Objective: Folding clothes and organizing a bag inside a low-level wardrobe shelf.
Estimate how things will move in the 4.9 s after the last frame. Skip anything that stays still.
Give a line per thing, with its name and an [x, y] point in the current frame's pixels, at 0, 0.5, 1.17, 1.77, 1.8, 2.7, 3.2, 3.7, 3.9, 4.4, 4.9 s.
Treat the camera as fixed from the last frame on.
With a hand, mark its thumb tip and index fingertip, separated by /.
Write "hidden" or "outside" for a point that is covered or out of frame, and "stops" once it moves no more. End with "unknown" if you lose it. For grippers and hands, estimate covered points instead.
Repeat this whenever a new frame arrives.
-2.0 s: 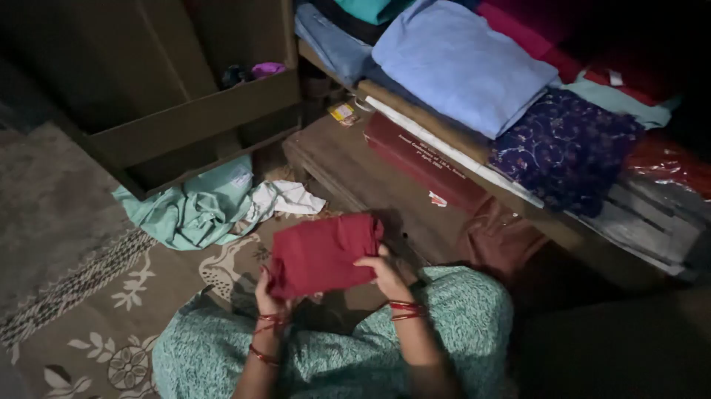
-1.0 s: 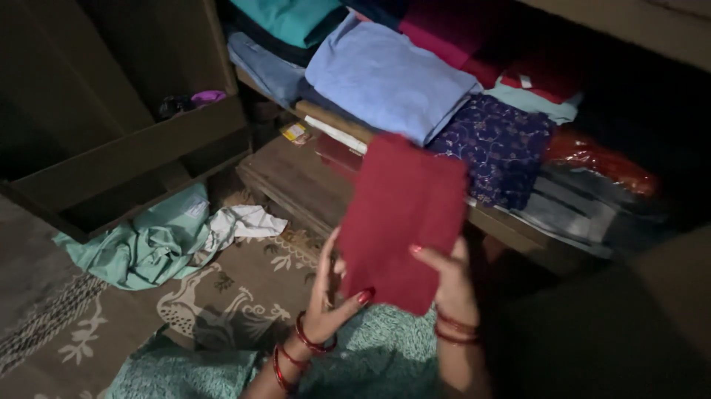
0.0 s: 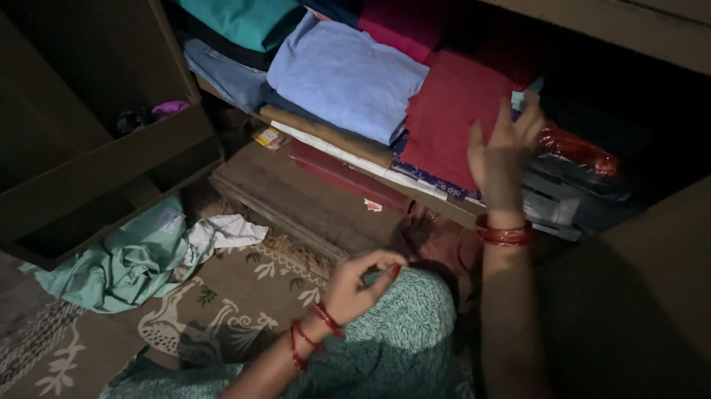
left hand: [391, 272]/[402, 260] [455, 189]/[445, 141] [443, 193]/[437, 146] [409, 162]/[413, 123] [409, 164]/[410, 121] [369, 124]/[302, 100] [364, 152]/[309, 119] [321, 194]/[293, 163] [244, 264]/[228, 254] [181, 286]/[174, 277] [211, 266]/[203, 268]
right hand: [478, 126]/[505, 98] [431, 100]/[434, 76] [444, 117]/[452, 89] [437, 173]/[438, 118] [437, 173]/[438, 118] [417, 182]/[434, 129] [417, 187]/[431, 135] [417, 193]/[433, 138] [419, 191]/[437, 138] stops

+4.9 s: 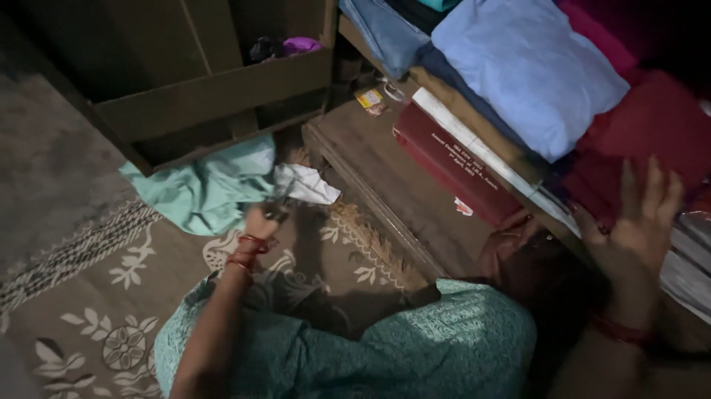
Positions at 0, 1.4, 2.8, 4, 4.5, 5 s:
mint green fabric bag: [207, 191] [306, 263] [320, 250] [305, 244] [308, 245] [302, 239]
left hand: [286, 210]/[278, 209] [364, 283]/[370, 273] [270, 269]/[275, 264] [301, 263]/[280, 236] [317, 262]/[304, 252] [338, 245]/[318, 211]
right hand: [576, 215]/[625, 159] [568, 216]/[629, 177] [369, 247]/[370, 224] [337, 289]/[331, 273] [340, 277]/[359, 239] [319, 320]/[307, 314]

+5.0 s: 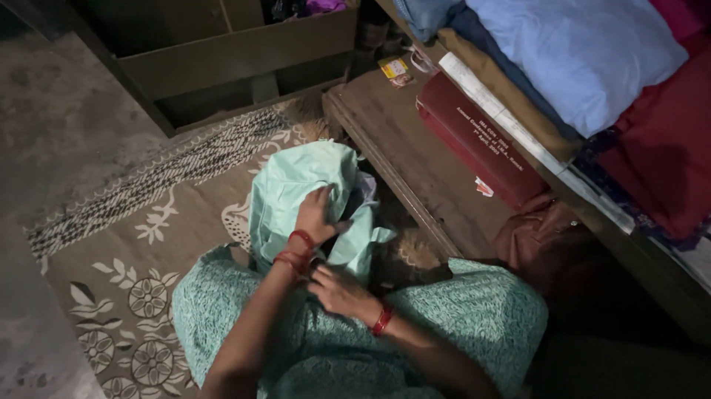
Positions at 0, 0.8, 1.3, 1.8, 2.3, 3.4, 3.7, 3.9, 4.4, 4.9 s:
mint green fabric bag: [309, 211] [305, 235] [301, 235] [323, 252] [322, 245] [323, 234] [324, 235] [326, 235] [319, 237] [334, 230]
left hand: [346, 220]/[328, 184] [222, 198]/[225, 176] [190, 186]/[194, 165] [236, 197]/[237, 168] [227, 184]/[217, 157] [231, 186]/[214, 162] [229, 186]/[213, 163] [230, 187]/[216, 164] stops
right hand: [323, 292]/[311, 285] [343, 316]/[354, 279] [396, 262]/[398, 263] [402, 295]/[407, 285] [430, 291]/[429, 290] [325, 322]/[331, 306] [343, 321]/[344, 313] [374, 318]/[366, 312] [401, 245]/[397, 228] [300, 269]/[301, 244]

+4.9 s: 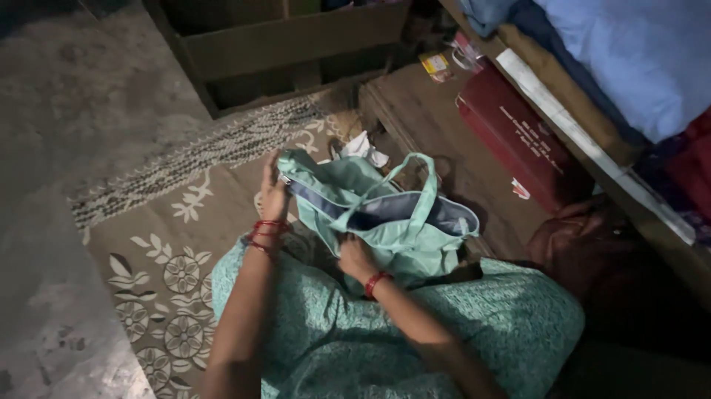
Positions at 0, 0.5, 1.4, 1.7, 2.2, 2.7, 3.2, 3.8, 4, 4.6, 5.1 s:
left hand: [284, 175]/[273, 149] [299, 174]/[291, 153] [336, 209]/[332, 203] [331, 208]/[330, 206] [328, 210]/[330, 207] [326, 214]/[332, 209] [330, 213]/[331, 209] [347, 199]/[345, 190] [343, 196]/[339, 189] [341, 195]/[336, 189] [319, 185]/[319, 179]
right hand: [336, 258]/[339, 234] [357, 233]/[359, 226] [368, 242]/[373, 236] [362, 213]/[361, 202] [337, 206]/[345, 200] [343, 204]/[348, 201] [371, 184]/[374, 185] [360, 195]/[362, 198] [365, 195]/[367, 200] [368, 191]/[368, 196] [412, 207]/[412, 214]

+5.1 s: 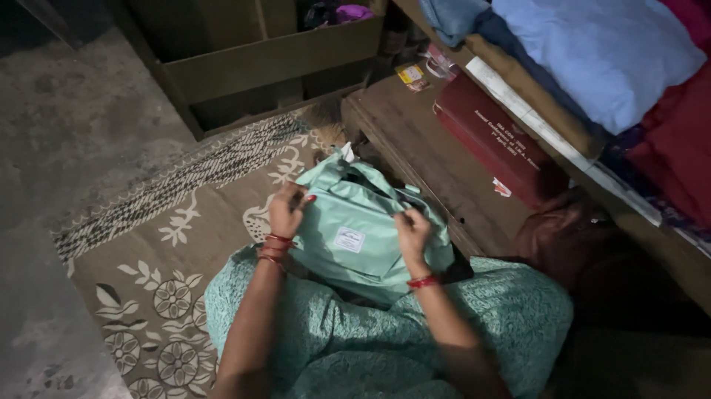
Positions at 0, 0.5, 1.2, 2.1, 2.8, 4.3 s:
left hand: [306, 198]/[306, 191] [312, 202]/[311, 185] [397, 235]/[399, 232] [384, 213]/[384, 209] [379, 207]/[381, 204] [389, 256]/[371, 252]
right hand: [399, 214]/[399, 220] [413, 236]/[414, 238] [406, 238]/[405, 240] [397, 249]/[390, 254] [393, 251]/[386, 256] [372, 274]/[367, 273]

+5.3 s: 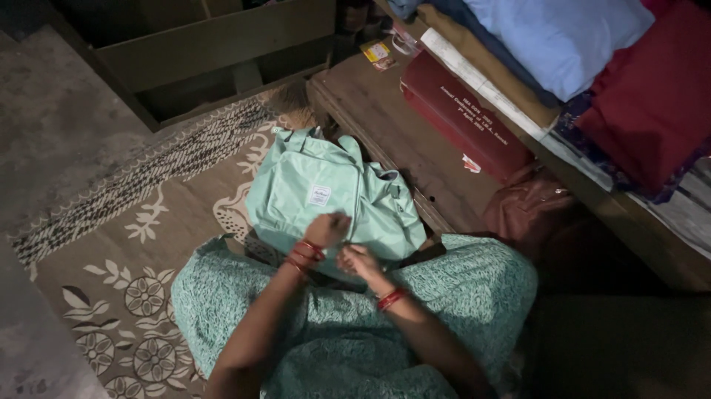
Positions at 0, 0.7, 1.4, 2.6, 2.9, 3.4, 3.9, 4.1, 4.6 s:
mint green fabric bag: [333, 204] [330, 206] [288, 174] [305, 200] [304, 202] [296, 205] [281, 199] [279, 200] [291, 198]
left hand: [350, 219]/[345, 226] [265, 210]/[255, 208] [199, 165]/[193, 176] [234, 196]/[218, 194] [228, 193]/[216, 194] [215, 191]/[209, 191] [311, 226]/[302, 189] [336, 261]/[337, 222] [349, 252]/[341, 222]
right hand: [344, 249]/[340, 256] [376, 243]/[377, 239] [369, 186]/[370, 182] [342, 230]/[334, 203] [353, 206]/[351, 185] [371, 186]/[371, 177] [360, 162]/[355, 154] [349, 176]/[339, 157] [376, 196]/[382, 172]

